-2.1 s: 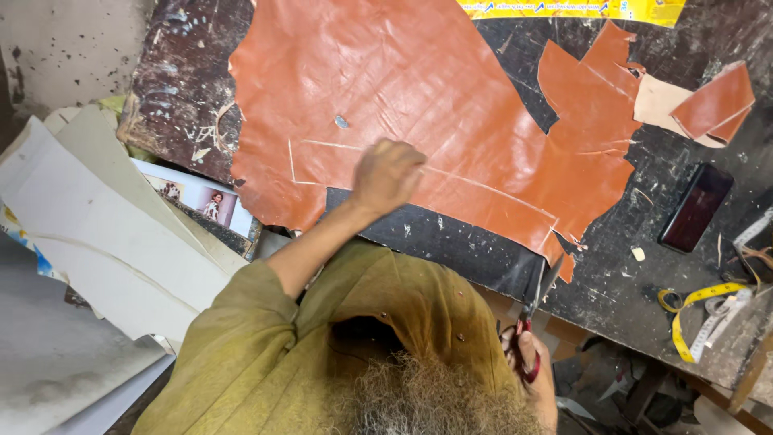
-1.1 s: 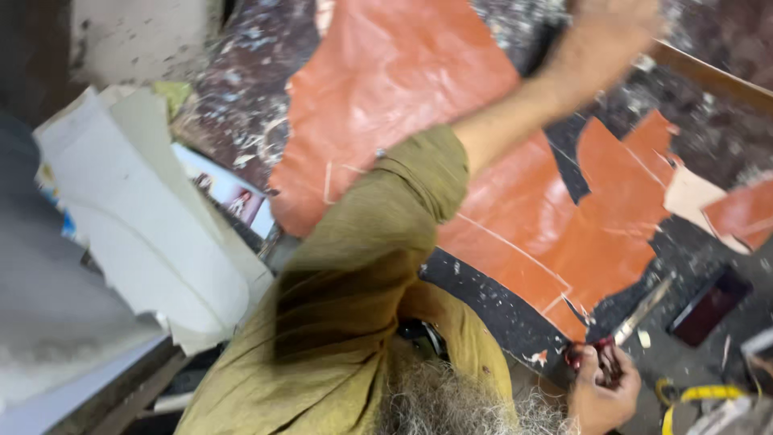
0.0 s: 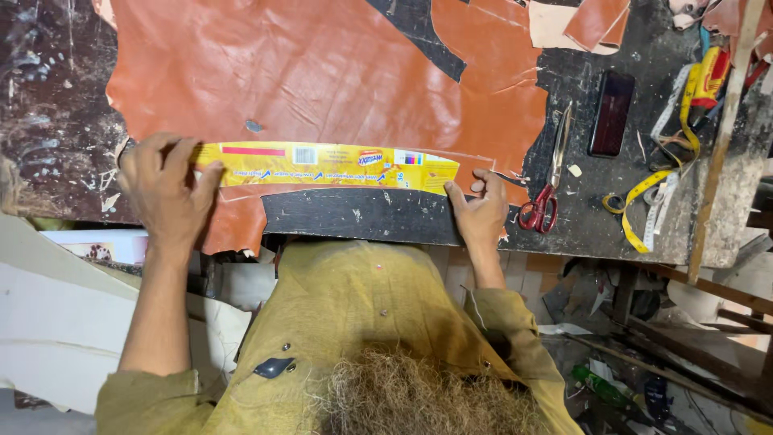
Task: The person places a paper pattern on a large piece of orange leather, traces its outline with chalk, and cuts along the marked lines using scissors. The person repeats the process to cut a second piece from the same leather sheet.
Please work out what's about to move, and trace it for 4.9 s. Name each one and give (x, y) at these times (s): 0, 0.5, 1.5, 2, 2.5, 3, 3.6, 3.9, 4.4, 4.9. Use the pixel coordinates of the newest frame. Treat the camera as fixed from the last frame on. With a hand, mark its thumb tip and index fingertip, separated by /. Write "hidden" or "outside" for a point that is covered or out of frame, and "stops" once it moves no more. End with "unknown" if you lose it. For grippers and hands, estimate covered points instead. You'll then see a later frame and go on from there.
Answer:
yellow paper pattern strip: (324, 166) (318, 167) (291, 171) (296, 171) (298, 171) (312, 168) (329, 170) (335, 168) (314, 170) (292, 174)
left hand: (221, 169)/(200, 149) (183, 205)/(156, 170) (177, 206)/(157, 180) (171, 204)/(165, 183) (167, 206)/(165, 182) (182, 200)/(162, 177) (254, 184)/(166, 167) (264, 181)/(160, 158) (143, 207)/(127, 186) (167, 206)/(155, 197)
right hand: (448, 188)/(476, 172) (436, 194)/(452, 165) (415, 190)/(433, 158) (419, 190)/(435, 154) (417, 191)/(434, 154) (415, 191)/(433, 155) (411, 191)/(428, 154) (408, 188)/(423, 150) (415, 190)/(427, 155) (419, 187)/(423, 154)

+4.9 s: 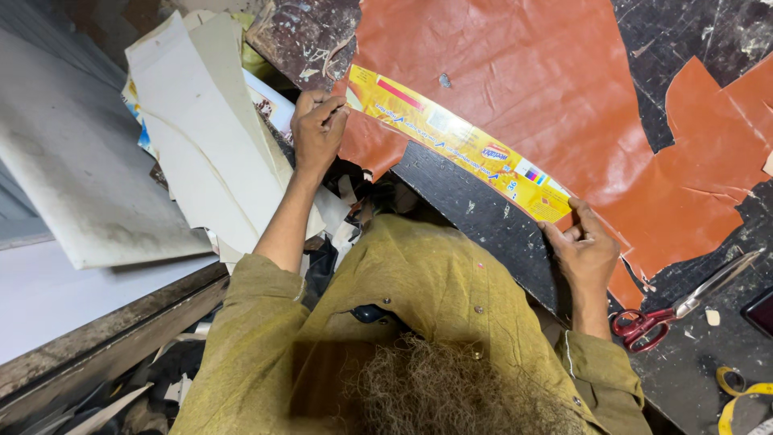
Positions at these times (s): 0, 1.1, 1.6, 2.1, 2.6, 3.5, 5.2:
yellow paper pattern strip: (459, 139) (456, 141) (457, 139) (438, 123) (474, 142) (458, 137) (454, 141)
small white chalk piece: (713, 317) (713, 317) (711, 318) (560, 209) (375, 74) hidden hidden
left hand: (348, 105)/(345, 93) (397, 144)/(404, 123) (439, 147)/(411, 109) (432, 165)/(414, 110) (417, 176)/(401, 139) (419, 188)/(424, 129) outside
right hand: (545, 226)/(570, 201) (582, 240)/(610, 221) (709, 321)/(717, 325) (467, 128)/(469, 119) (378, 80)/(377, 69) (479, 130)/(478, 121) (463, 146)/(466, 125)

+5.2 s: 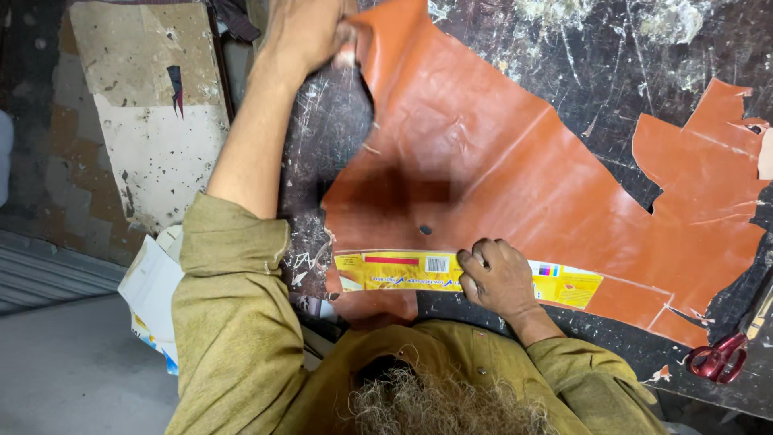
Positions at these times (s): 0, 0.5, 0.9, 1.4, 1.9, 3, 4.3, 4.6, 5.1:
yellow paper pattern strip: (457, 273) (453, 273) (457, 271) (450, 274) (459, 269) (460, 269) (427, 250) (464, 256) (456, 276)
left hand: (349, 27)/(349, 17) (419, 180)/(440, 118) unknown
right hand: (467, 272)/(461, 255) (464, 277)/(460, 258) (468, 272)/(461, 256) (469, 265)/(463, 256) (596, 299)/(594, 292) (590, 296)/(591, 291) (339, 242)/(342, 241) (360, 281)/(363, 273) (370, 283)/(365, 277)

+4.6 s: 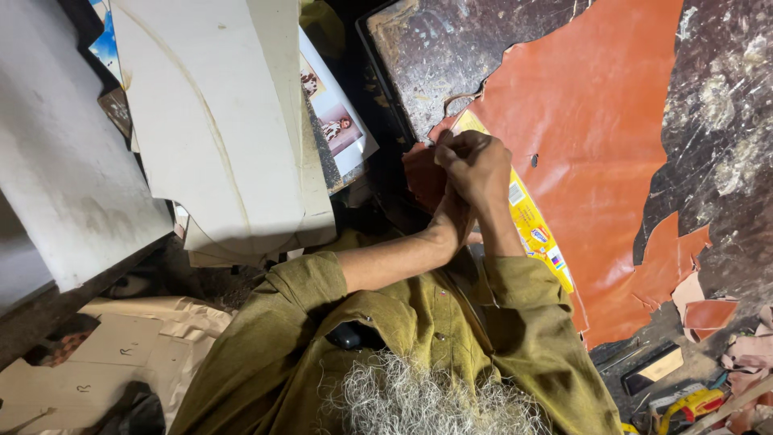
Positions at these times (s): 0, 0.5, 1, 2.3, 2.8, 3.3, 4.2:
yellow paper pattern strip: (522, 208) (523, 213) (515, 207) (525, 236) (514, 224) (514, 227) (525, 245)
small white chalk piece: hidden hidden hidden (568, 315) (575, 315) (581, 316) (537, 291)
left hand: (479, 238)/(465, 191) (478, 143)/(473, 140) (457, 138)/(479, 141) (486, 265)/(518, 242) (490, 289)/(522, 269) (508, 299)/(542, 274) (543, 257)/(544, 256)
right hand: (447, 154)/(450, 151) (448, 164)/(454, 154) (515, 256)/(523, 248) (572, 318)/(573, 318) (559, 254)/(562, 250) (580, 320)/(587, 319) (537, 296)/(541, 290)

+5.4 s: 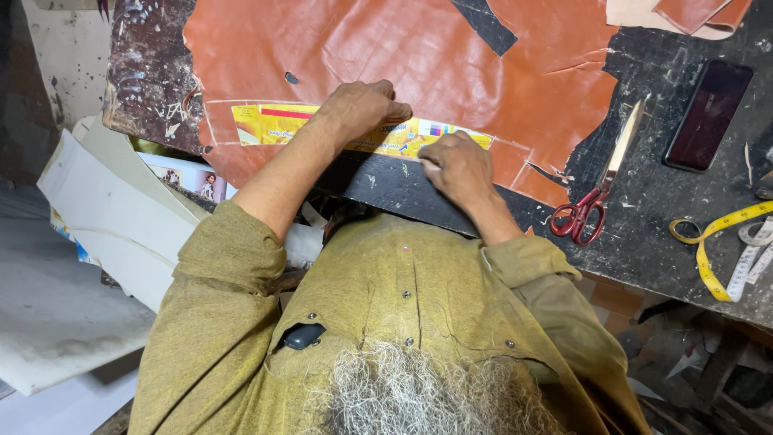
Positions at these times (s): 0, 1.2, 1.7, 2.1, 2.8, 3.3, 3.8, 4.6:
red-handled scissors: (603, 186) (597, 215) (471, 280) (456, 242) (459, 233) (526, 217) (566, 178) (526, 166)
yellow paper pattern strip: (374, 135) hidden hidden hidden hidden outside stops
large orange leather sheet: (380, 51) (387, 58) (383, 71) (388, 83) (386, 84) (385, 82) (425, 99) (428, 93)
small white chalk piece: (429, 164) (660, 183) stops
left hand: (398, 118)/(406, 114) (435, 180)/(450, 165) (449, 188)/(452, 185) (451, 183)/(490, 156) (457, 180)/(489, 145) (472, 209)/(475, 170) (474, 187)/(471, 178) (471, 190)/(472, 183)
right hand: (425, 162)/(424, 155) (569, 233)/(568, 237) (470, 309)/(461, 319) (434, 258)/(430, 266) (437, 243)/(431, 264) (549, 237)/(537, 257) (584, 206)/(610, 200) (545, 197)/(563, 194)

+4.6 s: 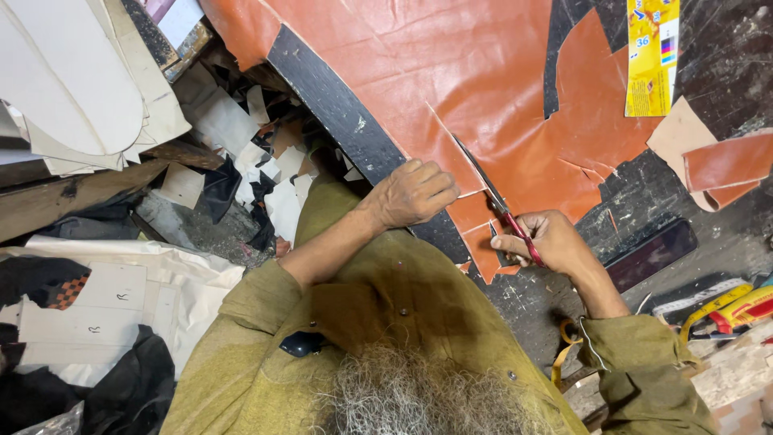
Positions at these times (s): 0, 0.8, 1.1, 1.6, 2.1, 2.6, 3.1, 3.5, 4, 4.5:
red-handled scissors: (500, 207) (472, 155) (458, 130) (435, 91) (407, 47) (373, 10) outside outside (380, 37) (371, 88)
large orange leather sheet: (465, 73) (470, 57) (475, 43) (471, 26) outside outside outside outside outside outside
left hand: (444, 198)/(450, 192) (445, 200)/(446, 199) (445, 198)/(449, 195) (447, 196)/(449, 195) (449, 198)/(450, 196) (447, 200)/(450, 195) (450, 201)/(449, 197) (451, 202)/(455, 194) (322, 91)/(321, 77) (260, 50)/(256, 27)
right hand: (494, 242)/(509, 249) (465, 188)/(489, 197) (460, 162)/(474, 177) (440, 125)/(460, 139) (414, 83)/(436, 99) (382, 49)/(405, 67) (352, 25)/(379, 46) outside (384, 83)/(396, 90) (384, 99)/(397, 130)

